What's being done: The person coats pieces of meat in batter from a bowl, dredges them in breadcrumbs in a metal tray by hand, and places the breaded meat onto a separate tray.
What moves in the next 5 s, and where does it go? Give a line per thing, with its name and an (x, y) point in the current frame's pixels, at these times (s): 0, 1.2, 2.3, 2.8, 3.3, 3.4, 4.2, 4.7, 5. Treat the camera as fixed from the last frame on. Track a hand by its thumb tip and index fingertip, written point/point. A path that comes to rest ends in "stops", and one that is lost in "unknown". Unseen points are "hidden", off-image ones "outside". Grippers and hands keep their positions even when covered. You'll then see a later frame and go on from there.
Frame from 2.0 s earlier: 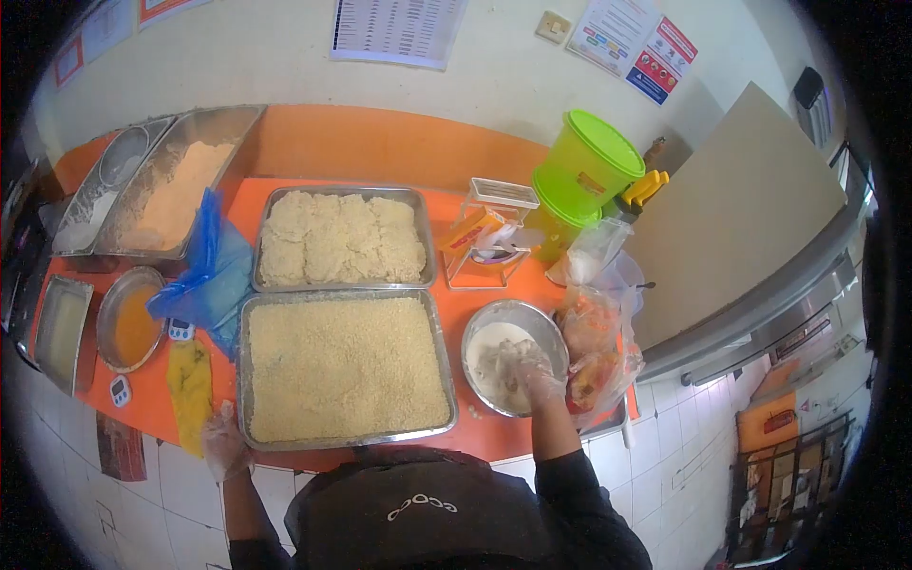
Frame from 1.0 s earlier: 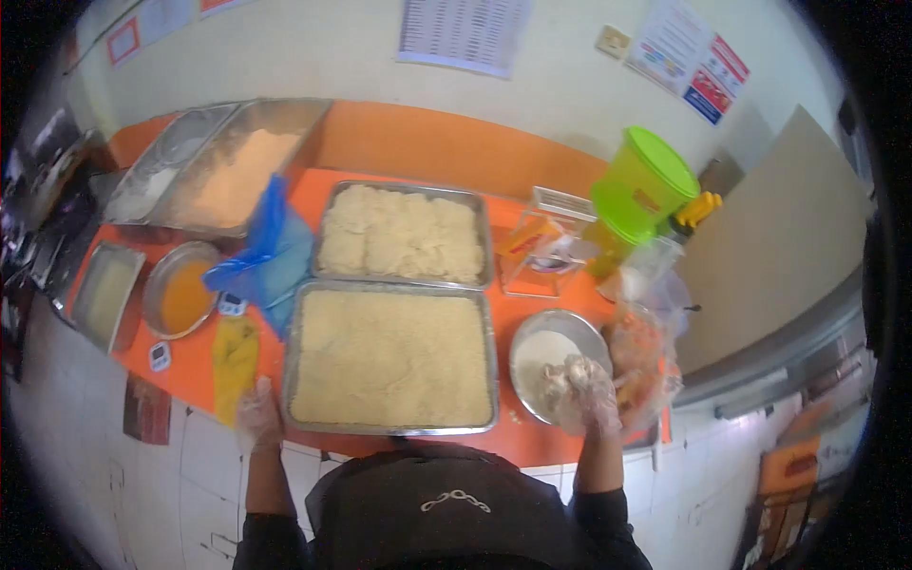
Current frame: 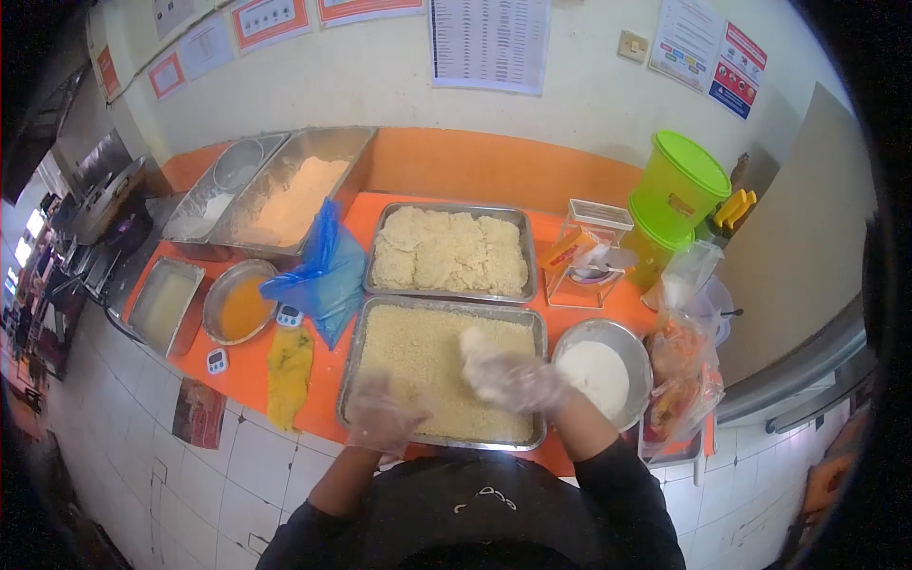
piece of meat: (480, 356) (498, 408) hidden hidden (496, 406) (500, 401) (487, 361) (487, 361) hidden
left hand: (427, 411)/(390, 372) (492, 407)/(486, 367) (535, 399)/(534, 358) (543, 375)/(538, 332) (507, 410)/(502, 397) (509, 405)/(507, 391) (445, 408)/(437, 381) (492, 372)/(486, 333) (519, 377)/(522, 337)
right hand: (485, 384)/(477, 373) (605, 363)/(595, 350) (645, 387)/(637, 378) (652, 386)/(643, 379) (649, 392)/(644, 385) (644, 390)/(637, 382) (649, 377)/(635, 370) stops

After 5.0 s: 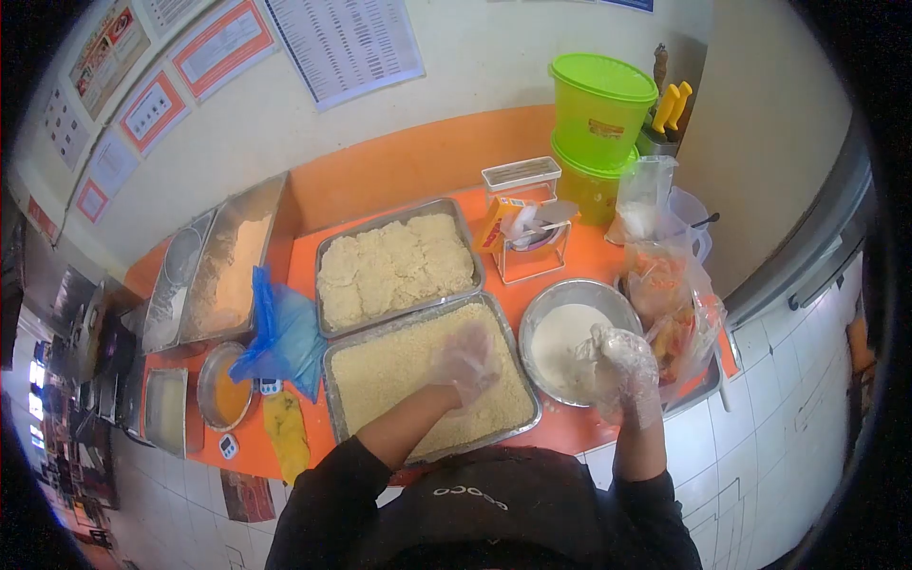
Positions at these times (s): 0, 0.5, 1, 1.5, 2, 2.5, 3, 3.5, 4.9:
piece of meat: hidden hidden hidden (441, 369) (410, 377) (361, 253) (359, 251) (340, 256) (340, 256)
left hand: (494, 370)/(484, 329) (461, 332)/(444, 295) (458, 357)/(447, 323) (443, 396)/(435, 376) (414, 378)/(413, 358) (376, 251)/(375, 242) (381, 248)/(379, 235) (303, 283)/(300, 283) (317, 444)/(312, 445)
right hand: (611, 340)/(600, 336) (606, 339)/(596, 331) (609, 335)/(596, 329) (607, 354)/(594, 353) (609, 356)/(596, 355) (615, 362)/(602, 361) (607, 344)/(595, 354) (612, 335)/(614, 332) (613, 365)/(608, 352)

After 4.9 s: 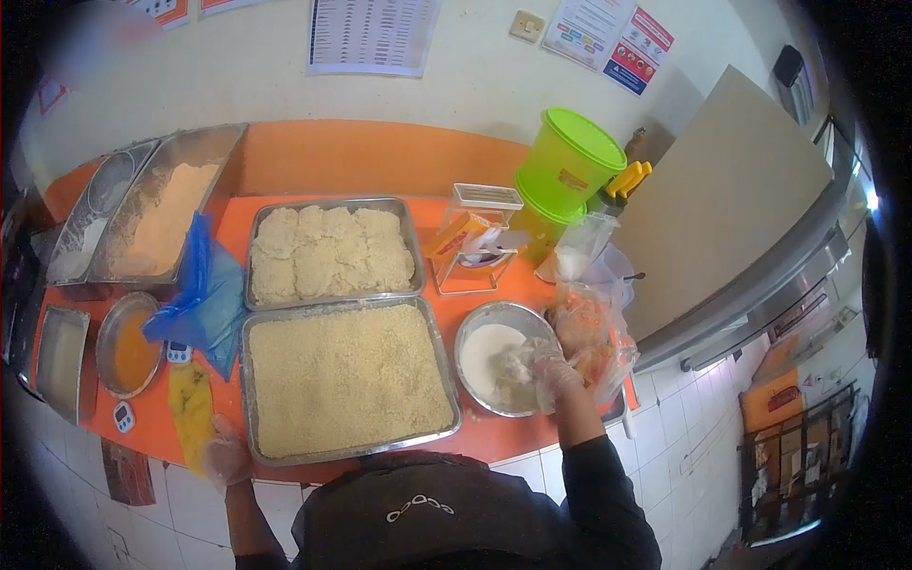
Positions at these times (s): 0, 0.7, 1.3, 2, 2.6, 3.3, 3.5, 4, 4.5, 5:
piece of meat: (516, 366) (508, 368) (509, 382) (517, 383) (496, 369) (498, 376) (502, 377) (506, 364) (516, 354) (495, 377)
left hand: (226, 429)/(219, 429) (233, 434)/(215, 425) (226, 424)/(214, 425) (226, 421)/(226, 443) (225, 424)/(222, 431) (225, 422)/(224, 436) (223, 419)/(232, 446) (233, 424)/(223, 432) (227, 423)/(225, 438) (227, 434)/(217, 429)
right hand: (533, 384)/(528, 373) (524, 362)/(517, 344) (510, 391)/(512, 374) (537, 364)/(537, 356) (520, 384)/(520, 374) (510, 373)/(513, 361) (514, 375)/(517, 361) (512, 354)/(512, 348) (511, 363)/(516, 354) (487, 376)/(490, 373)

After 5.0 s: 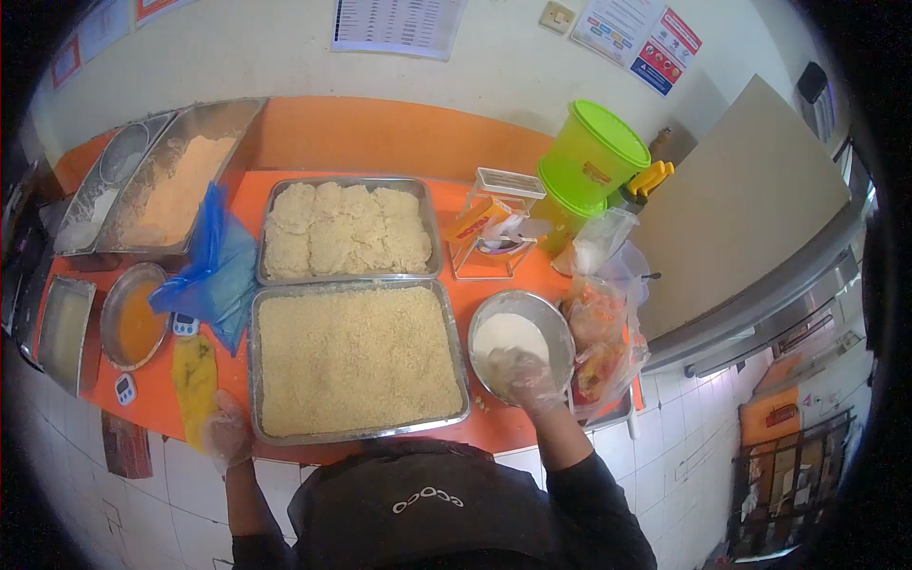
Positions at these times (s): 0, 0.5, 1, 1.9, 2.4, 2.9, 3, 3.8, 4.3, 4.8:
piece of meat: (507, 366) (461, 322) (362, 360) stops
left hand: (230, 411)/(220, 405) (230, 409)/(220, 404) (222, 402)/(228, 416) (504, 400)/(513, 390) (510, 421)/(522, 407) (356, 407)/(324, 345) (346, 410)/(309, 350) (329, 395)/(314, 352) (362, 356)/(370, 325) (406, 339)/(393, 295)
right hand: (500, 364)/(502, 362) (457, 329)/(451, 311) (406, 391)/(392, 380) (637, 350)/(609, 294) (611, 331)/(587, 296) (622, 340)/(602, 310) (620, 341)/(600, 311) (609, 342)/(588, 317) (603, 342)/(579, 315) (601, 342)/(577, 316)

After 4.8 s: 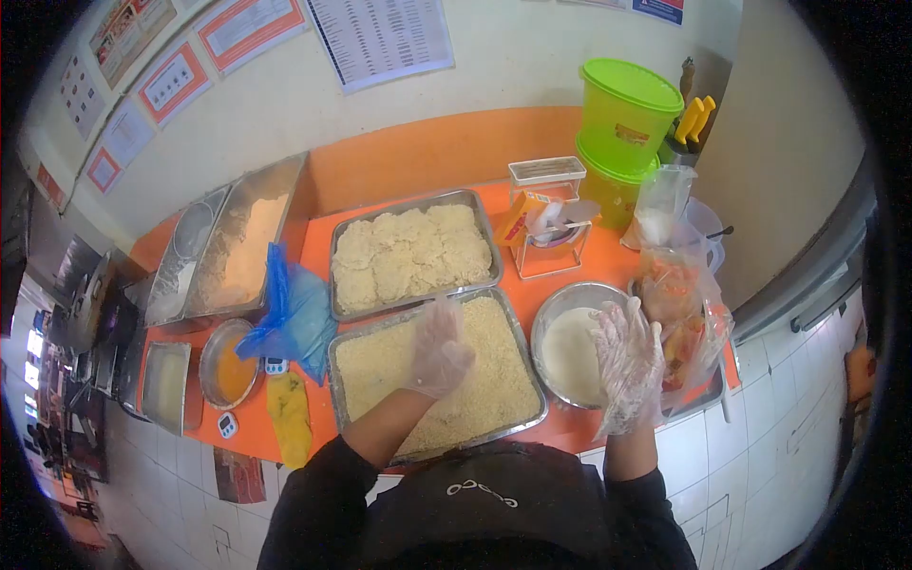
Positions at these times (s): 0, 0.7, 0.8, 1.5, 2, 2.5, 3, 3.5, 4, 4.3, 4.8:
left hand: (470, 349)/(450, 310) (425, 338)/(421, 315) (422, 360)/(420, 343) (424, 355)/(419, 342) (413, 415)/(397, 392) (450, 369)/(439, 341) (423, 344)/(409, 317) (396, 372)/(396, 358) (455, 339)/(439, 306) (445, 350)/(440, 330) (443, 373)/(452, 359)

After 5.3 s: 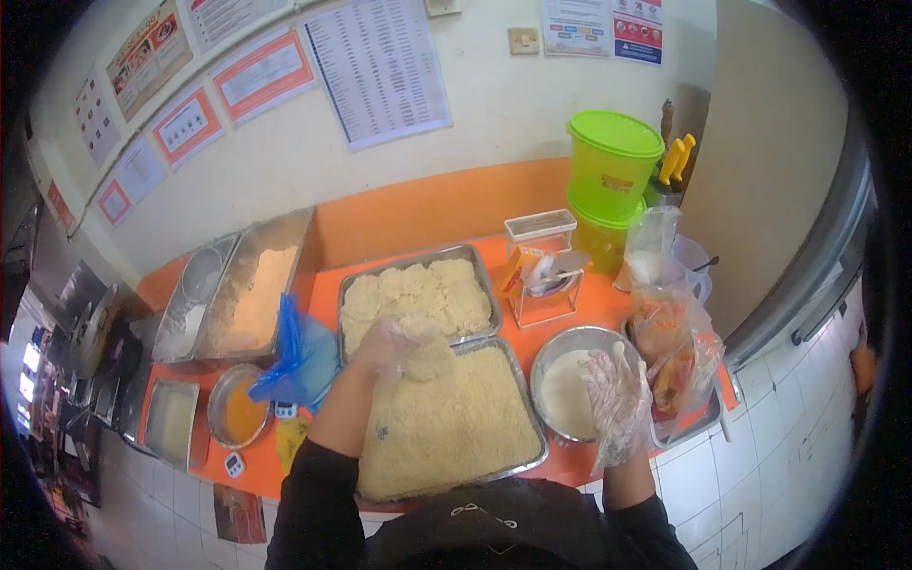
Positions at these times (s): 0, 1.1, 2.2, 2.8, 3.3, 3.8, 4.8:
piece of meat: (422, 349) hidden (404, 297) stops
clear plastic bag of raw meat with red print: (678, 383) (678, 383) (674, 393) (675, 360) (616, 349) (622, 341) (606, 362)
left hand: (427, 336)/(429, 324) (425, 251)/(425, 247) (364, 464)/(355, 450) (461, 489)/(464, 480) (573, 379)/(578, 366) (588, 377)/(594, 365) (602, 306)/(599, 303)
right hand: (646, 364)/(617, 346) (618, 362)/(602, 348) (677, 363)/(683, 361) (692, 324)/(683, 324) (643, 304)/(640, 298) (629, 308)/(633, 300) (669, 365)/(679, 361)

